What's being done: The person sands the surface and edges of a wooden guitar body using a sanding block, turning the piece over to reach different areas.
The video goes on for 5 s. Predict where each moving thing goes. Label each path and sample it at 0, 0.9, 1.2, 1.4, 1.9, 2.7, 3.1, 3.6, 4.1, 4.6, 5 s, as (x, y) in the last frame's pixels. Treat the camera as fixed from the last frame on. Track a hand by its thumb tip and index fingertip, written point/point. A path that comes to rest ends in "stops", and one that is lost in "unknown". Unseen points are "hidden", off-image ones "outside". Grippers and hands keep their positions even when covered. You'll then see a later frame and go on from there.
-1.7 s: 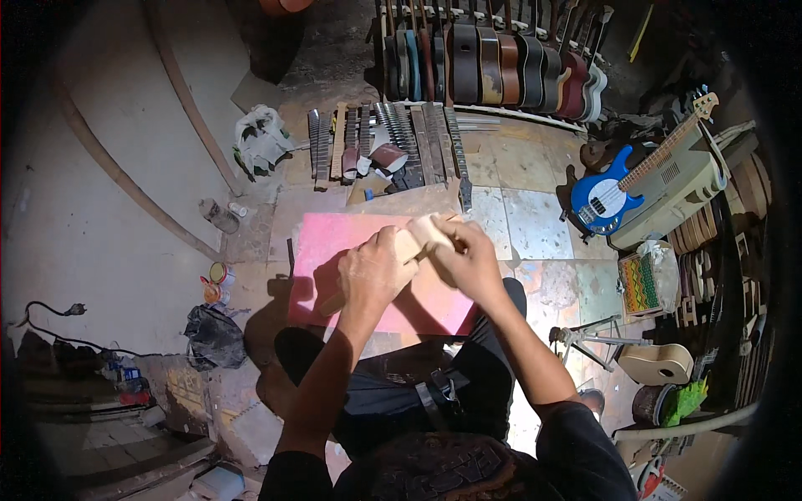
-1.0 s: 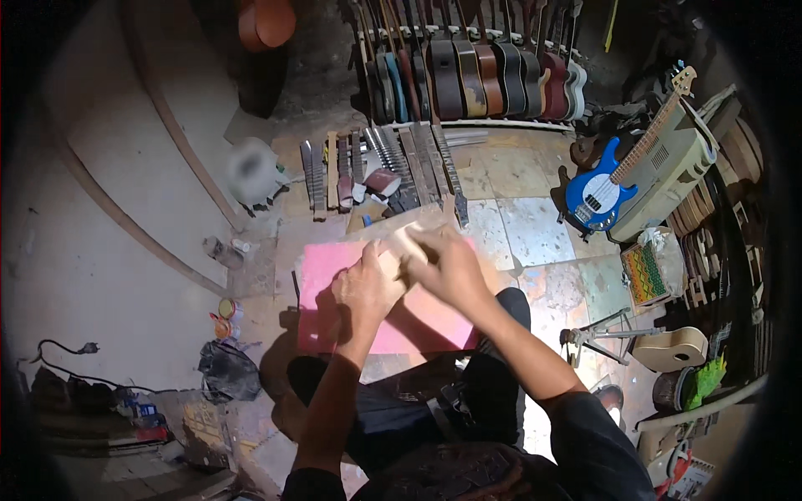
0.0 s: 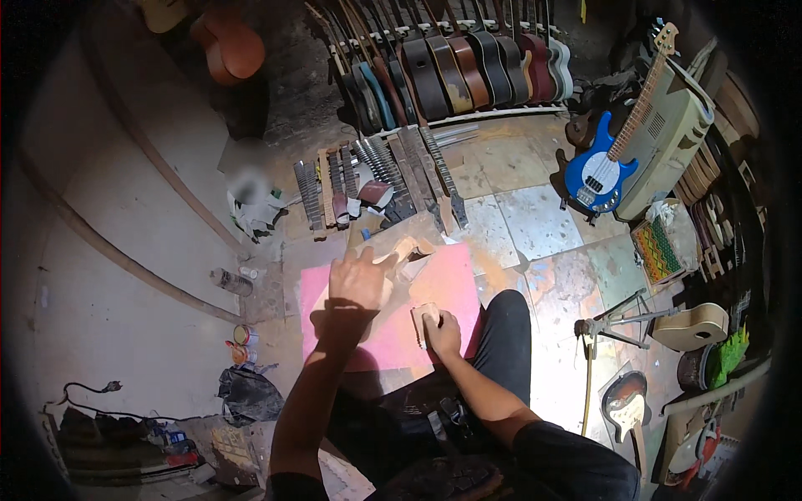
unfinished wooden guitar body: (373, 278) (378, 279) (380, 286) (380, 295) (382, 304) (376, 302) (375, 301) (375, 307) (379, 307) stops
wooden sanding block: (424, 327) (455, 318) stops
piece of sandpaper: (429, 314) (460, 288) (451, 262) (454, 293) (453, 266) (439, 269) (441, 254) (435, 260) (442, 258) (446, 260) (440, 273)
left hand: (379, 277)/(391, 259) (381, 282)/(379, 258) (396, 286)/(383, 273) (399, 287)/(389, 273) (403, 292)/(393, 282) (405, 293)/(392, 285) (403, 292)/(393, 283) (404, 298)/(395, 288) stops
right hand: (427, 315)/(437, 313) (446, 291)/(450, 294) (446, 262)/(448, 255) (470, 265)/(462, 266) (444, 263)/(454, 268) (431, 270)/(445, 275) (433, 249)/(450, 259) (427, 262)/(440, 263) (433, 260)/(446, 261) (436, 258)/(446, 262) (429, 267)/(441, 275)

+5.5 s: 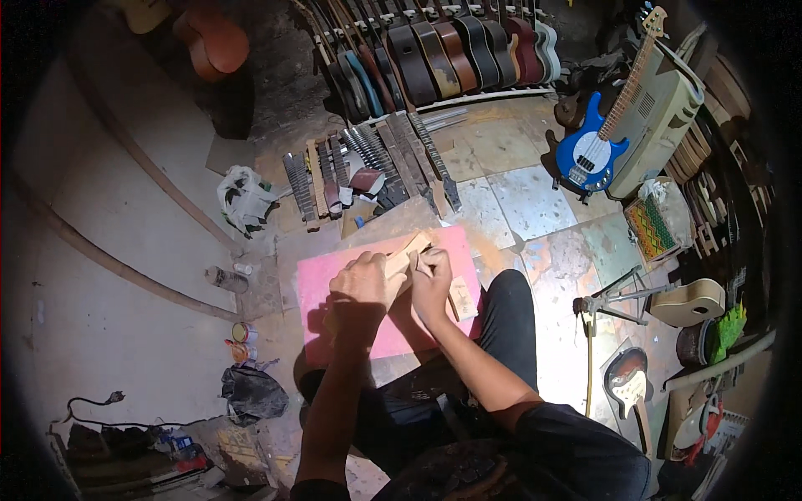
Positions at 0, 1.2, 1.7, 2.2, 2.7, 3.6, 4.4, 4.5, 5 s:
unfinished wooden guitar body: (382, 276) (385, 275) (383, 282) (379, 293) (382, 294) (383, 296) (386, 292) stops
piece of sandpaper: (420, 261) (422, 255) (432, 251) (435, 257) (438, 262) (444, 247) (468, 240) (467, 246) (450, 248)
left hand: (399, 279)/(383, 265) (398, 279)/(381, 262) (399, 281)/(387, 265) (396, 284)/(390, 273) stops
right hand: (410, 255)/(422, 262) (412, 248)/(421, 258) (426, 250)/(438, 254) (424, 258)/(439, 260) (427, 258)/(439, 260) (434, 241)/(446, 250) (453, 238)/(454, 240) (449, 245)/(454, 243) (427, 257)/(444, 240)

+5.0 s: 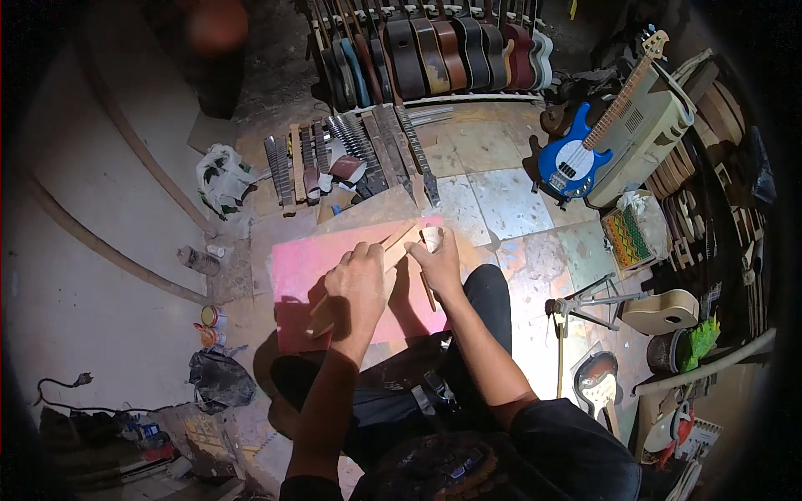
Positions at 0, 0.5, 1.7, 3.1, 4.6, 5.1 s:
unfinished wooden guitar body: (367, 273) (364, 275) (360, 276) (363, 274) (359, 272) (347, 276)
piece of sandpaper: (431, 237) (431, 245) (409, 243) (404, 242) (417, 224) (413, 228)
left hand: (389, 271)/(377, 259) (386, 264)/(373, 255) (382, 268)/(375, 256) (374, 262)/(373, 255) (378, 262)/(371, 245) (367, 263)/(366, 247)
right hand: (408, 244)/(425, 228) (430, 251)/(427, 247) (406, 245)/(411, 242) (418, 278)/(402, 236) (418, 249)/(403, 221) (419, 249)/(403, 222)

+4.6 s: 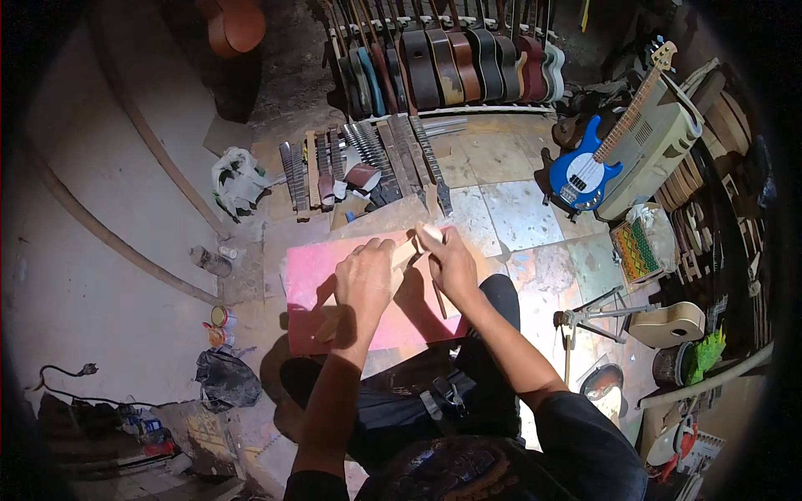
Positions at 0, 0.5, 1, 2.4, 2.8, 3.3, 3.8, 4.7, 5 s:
unfinished wooden guitar body: (375, 278) (363, 282) (371, 272) (362, 281) (363, 279) (363, 279) (363, 279) (360, 271) (362, 273)
piece of sandpaper: (432, 233) (429, 237) (438, 232) (431, 269) (431, 264) (431, 261) (434, 258) stops
left hand: (394, 269)/(388, 252) (383, 269)/(383, 254) (384, 278)/(381, 254) (405, 271)/(405, 267) (406, 268)/(406, 265) (405, 268)/(406, 264) (407, 270)/(407, 266) (402, 257)/(401, 256) (404, 260)/(403, 258)
right hand: (433, 257)/(419, 229) (434, 258)/(419, 230) (437, 231)/(424, 233) (428, 264)/(434, 259) (427, 260)/(432, 260) (429, 256)/(433, 257) (427, 256)/(432, 258) (423, 253)/(424, 255) (425, 250)/(431, 255)

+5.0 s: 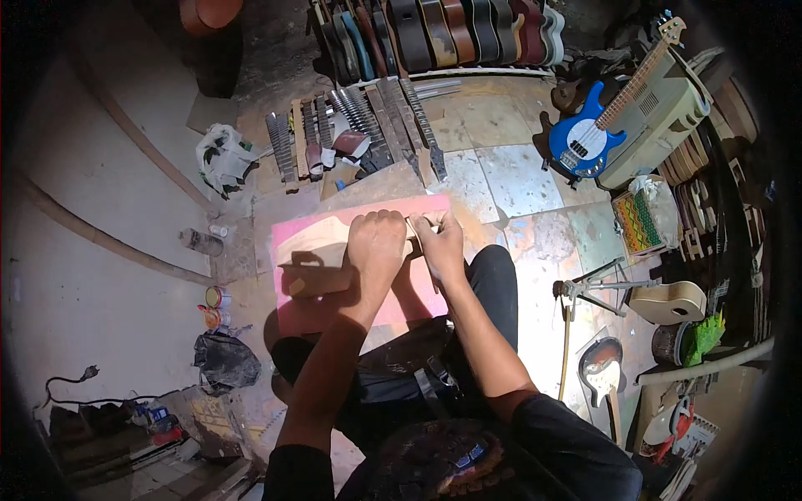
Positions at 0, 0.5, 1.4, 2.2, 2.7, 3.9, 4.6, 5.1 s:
unfinished wooden guitar body: (346, 249) (347, 256) hidden (353, 245) (348, 257) (350, 260) (370, 253) (387, 275)
piece of sandpaper: (424, 224) (424, 221) (419, 237) (436, 243) (434, 247) (430, 245) (425, 240) (421, 256)
right hand: (414, 222)/(420, 226) (415, 226)/(425, 234) (407, 232)/(419, 241) (431, 239)/(433, 240) (423, 241)/(426, 240) (422, 242)/(424, 242) (428, 259)/(424, 238) (421, 286)/(416, 263)

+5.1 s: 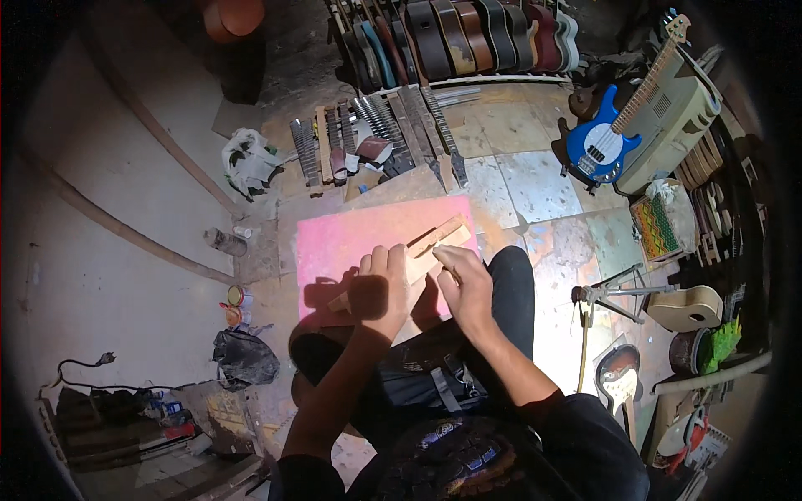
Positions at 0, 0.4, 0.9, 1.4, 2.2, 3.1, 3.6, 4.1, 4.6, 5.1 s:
piece of sandpaper: (439, 250) (425, 287) (427, 281) (426, 281) (436, 275) (434, 272) (433, 272) (441, 262) stops
left hand: (415, 275)/(399, 249) (416, 288)/(404, 266) (418, 284)/(401, 259) (415, 284)/(401, 263) (418, 289)/(401, 263) (413, 283)/(398, 259) (404, 282)/(396, 275) (414, 282)/(400, 269) (422, 284)/(403, 268) (415, 282)/(397, 262)
right hand: (438, 280)/(434, 257) (438, 301)/(432, 278) (438, 302)/(428, 284) (438, 301)/(432, 277) (443, 291)/(437, 272) (436, 291)/(433, 270) (436, 291)/(434, 269) (446, 282)/(443, 261) (447, 281)/(446, 258) (447, 275)/(448, 254)

